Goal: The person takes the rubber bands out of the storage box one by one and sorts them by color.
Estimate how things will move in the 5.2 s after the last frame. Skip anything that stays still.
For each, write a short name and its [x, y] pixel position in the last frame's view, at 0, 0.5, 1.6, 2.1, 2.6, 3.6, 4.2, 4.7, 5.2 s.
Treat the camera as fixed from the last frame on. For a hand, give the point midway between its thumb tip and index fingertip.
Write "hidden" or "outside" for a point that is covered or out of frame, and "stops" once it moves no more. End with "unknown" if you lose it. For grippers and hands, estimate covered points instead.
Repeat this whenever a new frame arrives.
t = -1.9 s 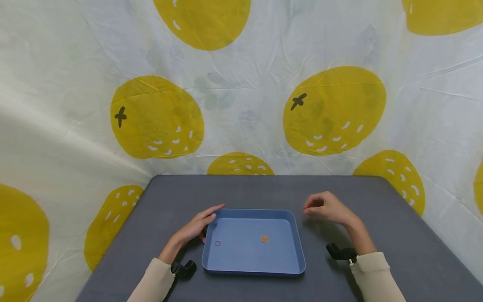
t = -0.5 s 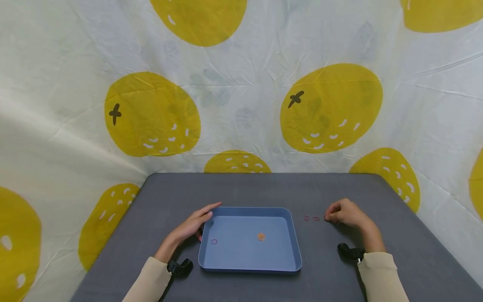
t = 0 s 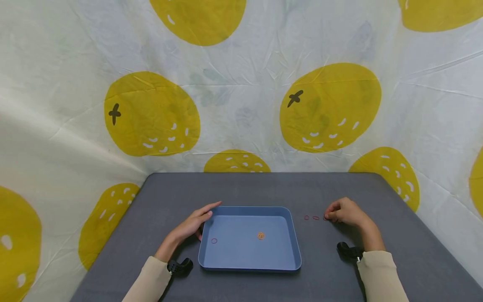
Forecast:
right hand: [332, 219] [332, 217] [323, 206] [316, 204] [309, 205] [297, 208] [284, 210] [271, 211] [259, 213]

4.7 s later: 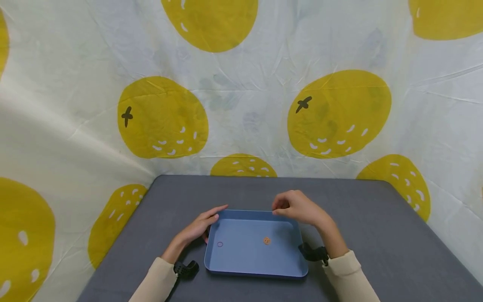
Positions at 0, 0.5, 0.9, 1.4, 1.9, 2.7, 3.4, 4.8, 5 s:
red rubber band: [220, 244] [220, 244] [220, 244] [220, 244] [220, 244] [220, 244] [225, 242] [269, 226] [278, 223]
right hand: [278, 215] [266, 216] [252, 220] [236, 230] [226, 241] [225, 244] [231, 241] [275, 226] [283, 223]

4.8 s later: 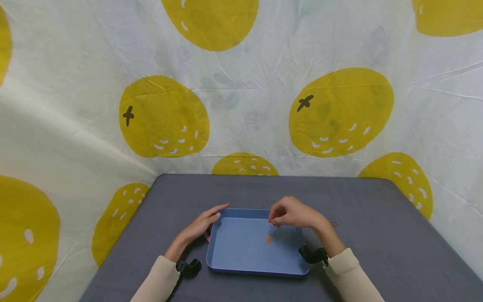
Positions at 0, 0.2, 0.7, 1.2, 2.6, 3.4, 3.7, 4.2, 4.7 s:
red rubber band: [271, 225] [280, 222] [293, 219] [306, 214] [346, 224] stops
right hand: [277, 225] [284, 223] [299, 220] [312, 215] [353, 224] [352, 224] [352, 224] [353, 222] [348, 216]

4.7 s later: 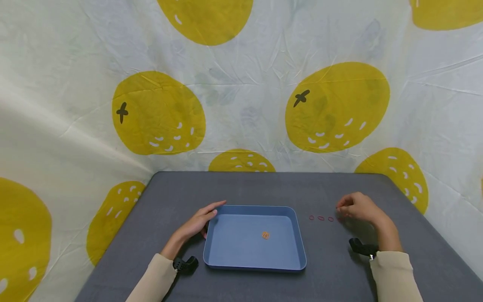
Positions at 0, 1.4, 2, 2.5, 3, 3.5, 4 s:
right hand: [344, 212] [324, 204] [301, 206] [287, 205] [277, 207] [272, 211] [272, 215]

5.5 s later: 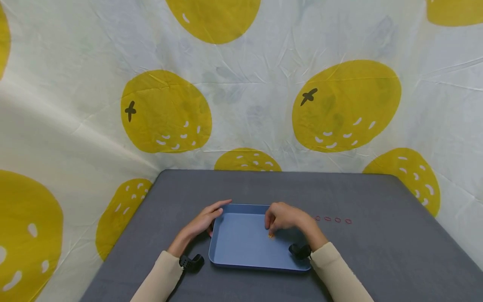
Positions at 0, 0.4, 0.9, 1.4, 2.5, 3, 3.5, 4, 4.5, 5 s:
yellow rubber band: [271, 235] [271, 235] [271, 231] [270, 230] [274, 221] [276, 220] [279, 216] [300, 220] [319, 225] [324, 229]
right hand: [274, 232] [274, 235] [275, 231] [276, 228] [280, 218] [281, 217] [284, 215] [304, 220] [323, 224] [331, 229]

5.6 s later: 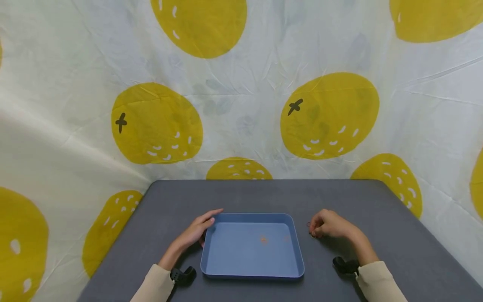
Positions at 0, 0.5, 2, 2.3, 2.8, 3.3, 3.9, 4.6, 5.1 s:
right hand: [320, 236] [319, 237] [299, 220] [279, 217] [261, 224] [265, 232] [268, 236] [268, 235] [268, 231]

